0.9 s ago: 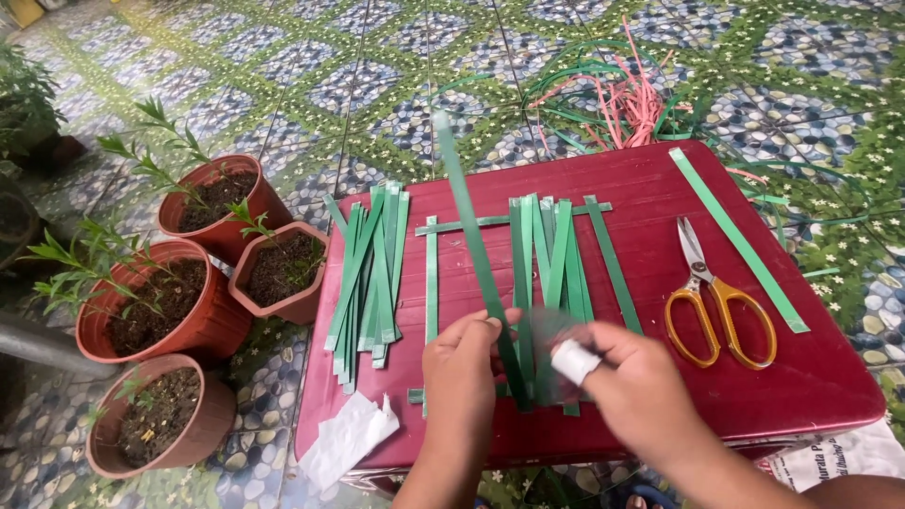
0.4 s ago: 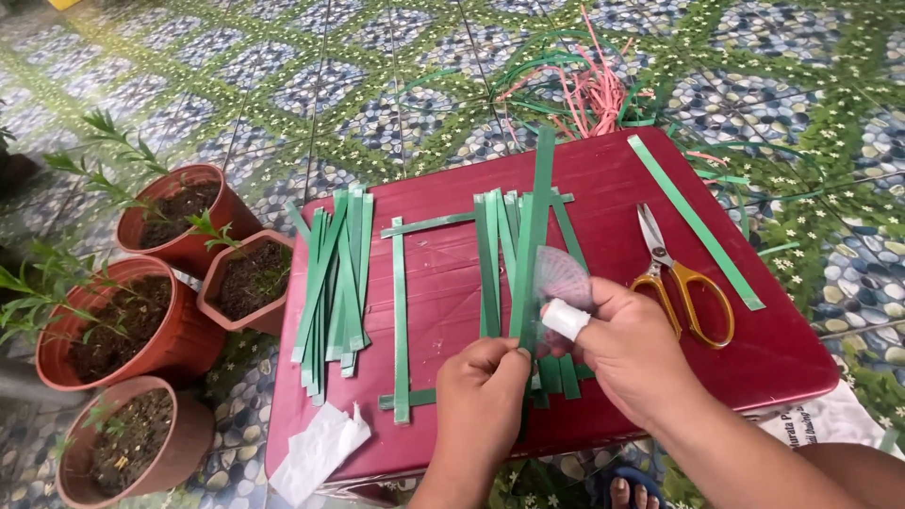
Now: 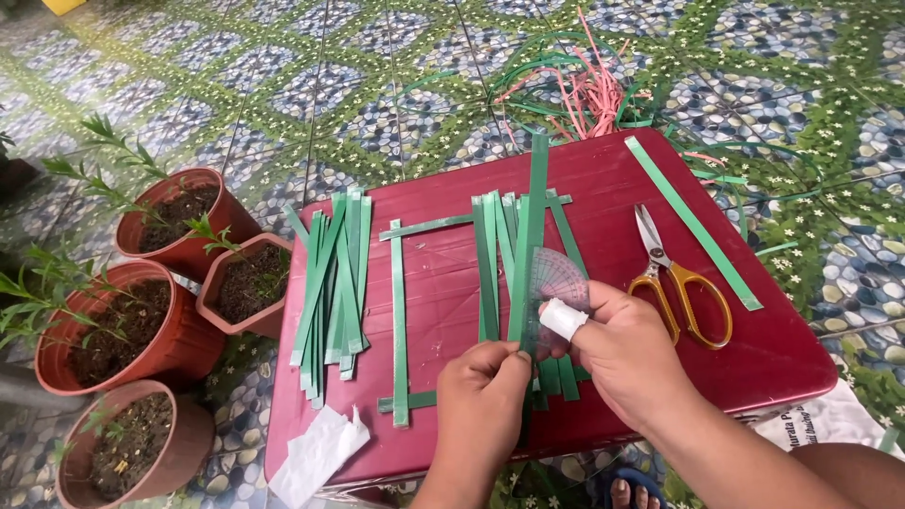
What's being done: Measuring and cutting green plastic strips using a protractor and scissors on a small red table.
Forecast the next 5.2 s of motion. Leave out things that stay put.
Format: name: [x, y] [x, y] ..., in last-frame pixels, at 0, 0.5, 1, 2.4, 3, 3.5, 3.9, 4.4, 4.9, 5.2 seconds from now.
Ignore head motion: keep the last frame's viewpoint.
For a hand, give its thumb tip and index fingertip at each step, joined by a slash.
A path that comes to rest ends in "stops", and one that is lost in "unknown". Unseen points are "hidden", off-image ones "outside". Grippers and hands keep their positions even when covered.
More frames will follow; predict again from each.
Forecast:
green plastic strip: [527, 283] [526, 286] [529, 288] [533, 298] [515, 336] [489, 355] [485, 357] [472, 363] [533, 345] [533, 344]
clear plastic protractor: [557, 297] [554, 299] [553, 300] [554, 306] [534, 331] [517, 359] [513, 365] [545, 315] [562, 292] [557, 297]
left hand: [520, 359]/[513, 396] [522, 361]/[522, 396] [523, 361]/[534, 386] [526, 370]/[523, 403] [484, 332]/[507, 319] [473, 339]/[497, 330] [470, 339]/[493, 335] [460, 346]/[485, 342] [524, 373]/[526, 404] [522, 370]/[519, 403]
right hand: [544, 312]/[536, 297] [542, 316]/[534, 301] [541, 318]/[534, 300] [542, 323]/[537, 306] [520, 349]/[520, 340] [497, 378]/[490, 374] [498, 382]/[484, 369] [537, 346]/[523, 322] [548, 309]/[543, 296] [541, 315]/[533, 297]

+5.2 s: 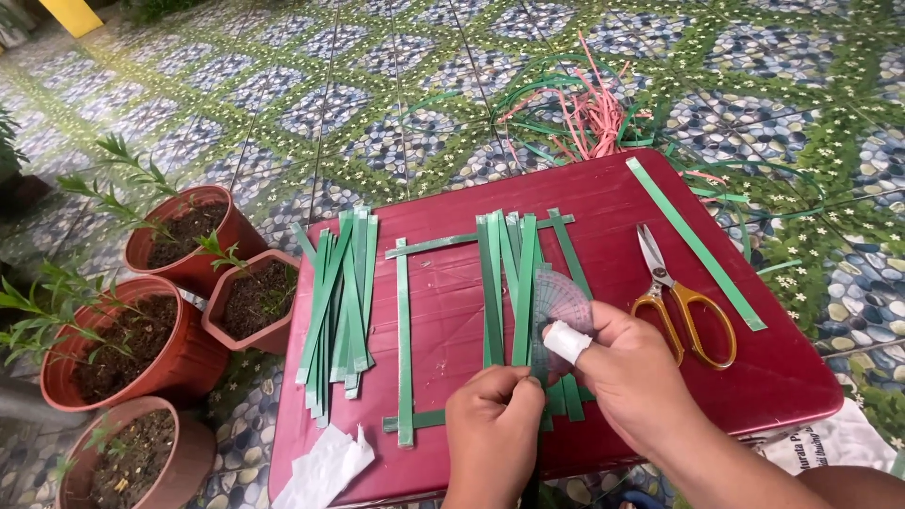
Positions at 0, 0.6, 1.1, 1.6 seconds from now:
green plastic strip: [539, 363] [537, 366] [536, 366] [503, 380]
clear plastic protractor: [561, 317] [560, 320] [561, 321] [588, 312]
left hand: [528, 390]/[525, 423] [530, 391]/[527, 423] [531, 391]/[528, 422] [495, 359]/[520, 364]
right hand: [546, 335]/[538, 316] [547, 340]/[540, 327] [546, 341]/[538, 328] [589, 326]/[582, 285]

